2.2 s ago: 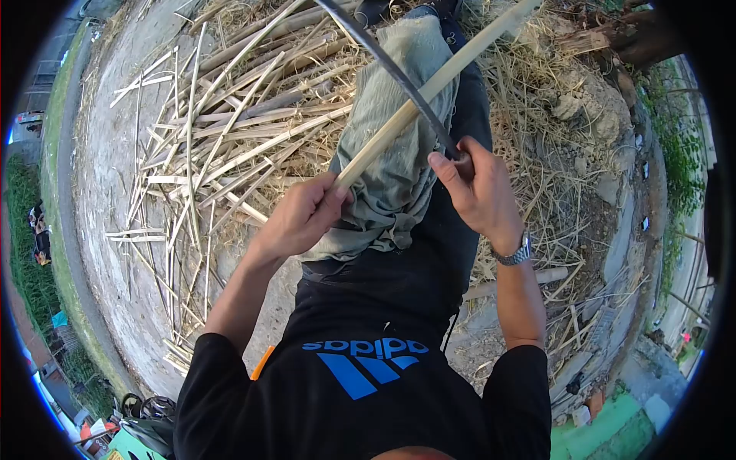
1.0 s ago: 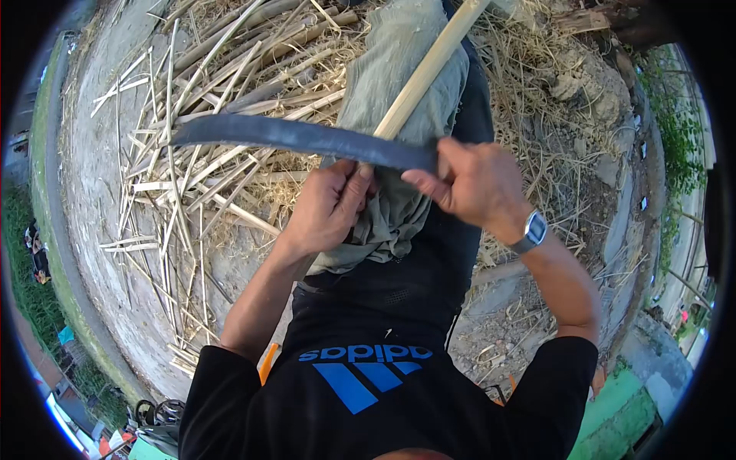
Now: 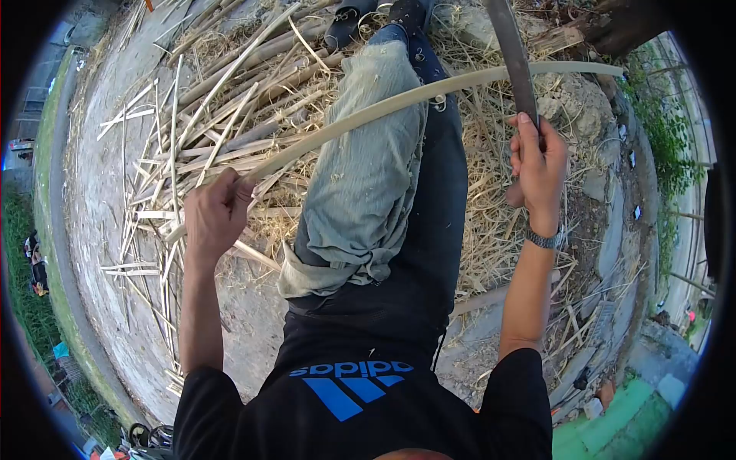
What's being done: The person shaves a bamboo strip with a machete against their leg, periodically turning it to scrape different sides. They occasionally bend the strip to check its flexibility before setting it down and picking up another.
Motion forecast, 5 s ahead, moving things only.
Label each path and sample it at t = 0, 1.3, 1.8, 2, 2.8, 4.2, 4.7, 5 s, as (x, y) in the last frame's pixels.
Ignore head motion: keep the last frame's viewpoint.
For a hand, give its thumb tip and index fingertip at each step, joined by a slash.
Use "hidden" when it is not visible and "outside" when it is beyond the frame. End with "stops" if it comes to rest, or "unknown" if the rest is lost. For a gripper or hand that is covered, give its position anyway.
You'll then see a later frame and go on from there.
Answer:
long pale bamboo strip: (362, 117) (358, 123) (352, 150) (351, 159) (364, 147) (361, 167) (362, 147) (344, 151)
dark steel machete: (517, 69) (332, 111) (338, 119) (344, 122) (329, 130) (351, 92) (372, 59) (243, 234)
left hand: (253, 176)/(233, 193) (327, 171)/(336, 170) (332, 194)/(336, 211) (337, 189)/(338, 210) (341, 188)/(337, 209) (347, 193)/(340, 217) (335, 191)/(334, 214) (330, 186)/(335, 206)
right hand: (525, 112)/(512, 121) (406, 167)/(415, 150) (417, 203)/(418, 164) (406, 195)/(432, 179) (388, 197)/(433, 202) (407, 146)/(447, 158) (431, 154)/(458, 180) (384, 285)/(423, 250)

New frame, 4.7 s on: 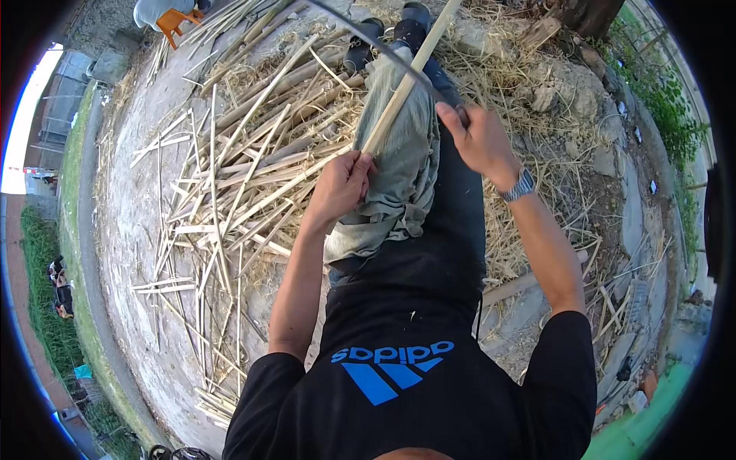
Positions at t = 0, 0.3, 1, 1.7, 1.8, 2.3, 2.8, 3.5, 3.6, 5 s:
long pale bamboo strip: (386, 117) (373, 122) (379, 111) (385, 110) (388, 109) (347, 112) (372, 92) (421, 112) (414, 111) (409, 113)
dark steel machete: (385, 52) (304, 163) (368, 109) (365, 115) (367, 120) (534, 23) (484, 45) (393, 125) (393, 126) (370, 116)
left hand: (370, 151)/(370, 174) (366, 148)/(370, 168) (370, 147)/(369, 171) (369, 154)/(369, 181) (371, 154)/(369, 177) (328, 201)/(332, 225) (380, 188)/(391, 206) (374, 169)/(366, 178) (372, 168)/(363, 177) (379, 165)/(369, 175)
right hand: (435, 107)/(463, 133) (414, 189)/(443, 178) (423, 141)/(455, 153) (423, 143)/(452, 155) (425, 145)/(454, 151) (527, 30)/(527, 64) (437, 156)/(449, 169) (421, 184)/(444, 195) (424, 180)/(446, 192) (407, 141)/(434, 150)

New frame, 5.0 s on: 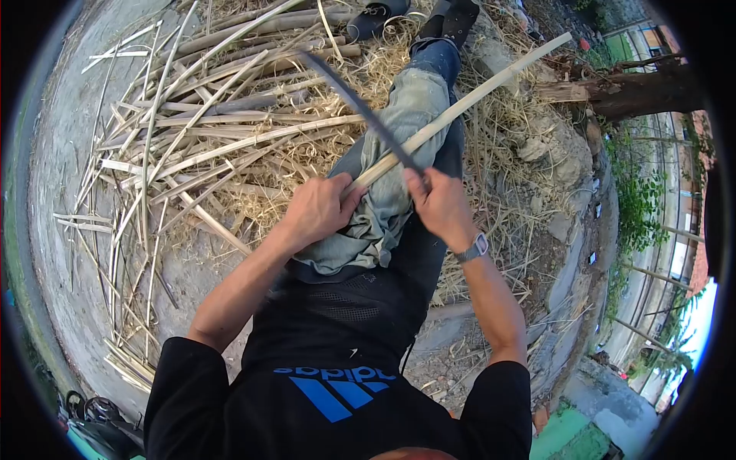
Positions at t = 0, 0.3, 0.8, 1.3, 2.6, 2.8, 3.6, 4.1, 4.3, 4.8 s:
long pale bamboo strip: (420, 138) (414, 147) (442, 40) (331, 154) (367, 160) (367, 164) (375, 165) (378, 162) (391, 140) (389, 148)
dark steel machete: (370, 118) (493, 78) (585, 125) (463, 100) (362, 108) (370, 102) (395, 84) (400, 86) (551, 106) (538, 133)
left hand: (361, 185)/(342, 191) (349, 198)/(328, 204) (472, 139)/(476, 136) (389, 205)/(386, 181) (339, 198)/(323, 210) (343, 201)/(325, 213) (347, 202)/(329, 215) (345, 202)/(326, 215) (339, 208)/(324, 220) (331, 203)/(314, 207)
right hand: (405, 171)/(427, 188) (496, 121)/(499, 149) (505, 161)/(508, 167) (464, 199)/(478, 190) (414, 156)/(438, 175) (417, 164)/(442, 183) (437, 143)/(459, 168) (449, 145)/(464, 167) (549, 114)/(542, 143) (507, 186)/(504, 188)

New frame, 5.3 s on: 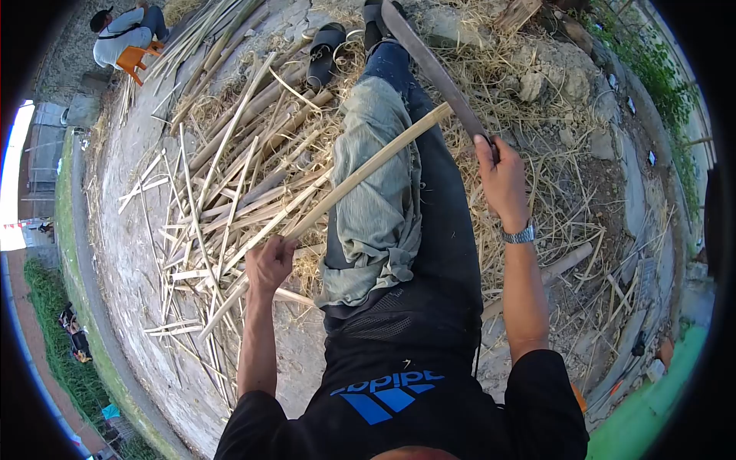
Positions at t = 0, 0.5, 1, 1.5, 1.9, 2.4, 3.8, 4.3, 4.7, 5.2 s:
long pale bamboo strip: (328, 202) (333, 204) (337, 203) (342, 197) (344, 193) (348, 190) (346, 195) (346, 195) (349, 191) (349, 198)
dark steel machete: (443, 80) (409, 92) (393, 104) (433, 94) (434, 96) (417, 111) (467, 114) (459, 115) (375, 139) (435, 110)
left hand: (293, 236)/(281, 246) (297, 235)/(285, 245) (308, 231)/(298, 239) (312, 229)/(301, 236) (312, 231)/(302, 238) (314, 230)/(302, 240) (321, 223)/(308, 232) (322, 223)/(310, 233) (333, 215)/(319, 225) (321, 224)/(313, 238)
right hand: (475, 137)/(483, 153) (449, 142)/(464, 163) (426, 152)/(441, 168) (448, 133)/(457, 154) (449, 131)/(458, 152) (437, 141)/(448, 157) (466, 128)/(463, 155) (457, 135)/(460, 162) (414, 183)/(433, 198) (470, 172)/(475, 178)

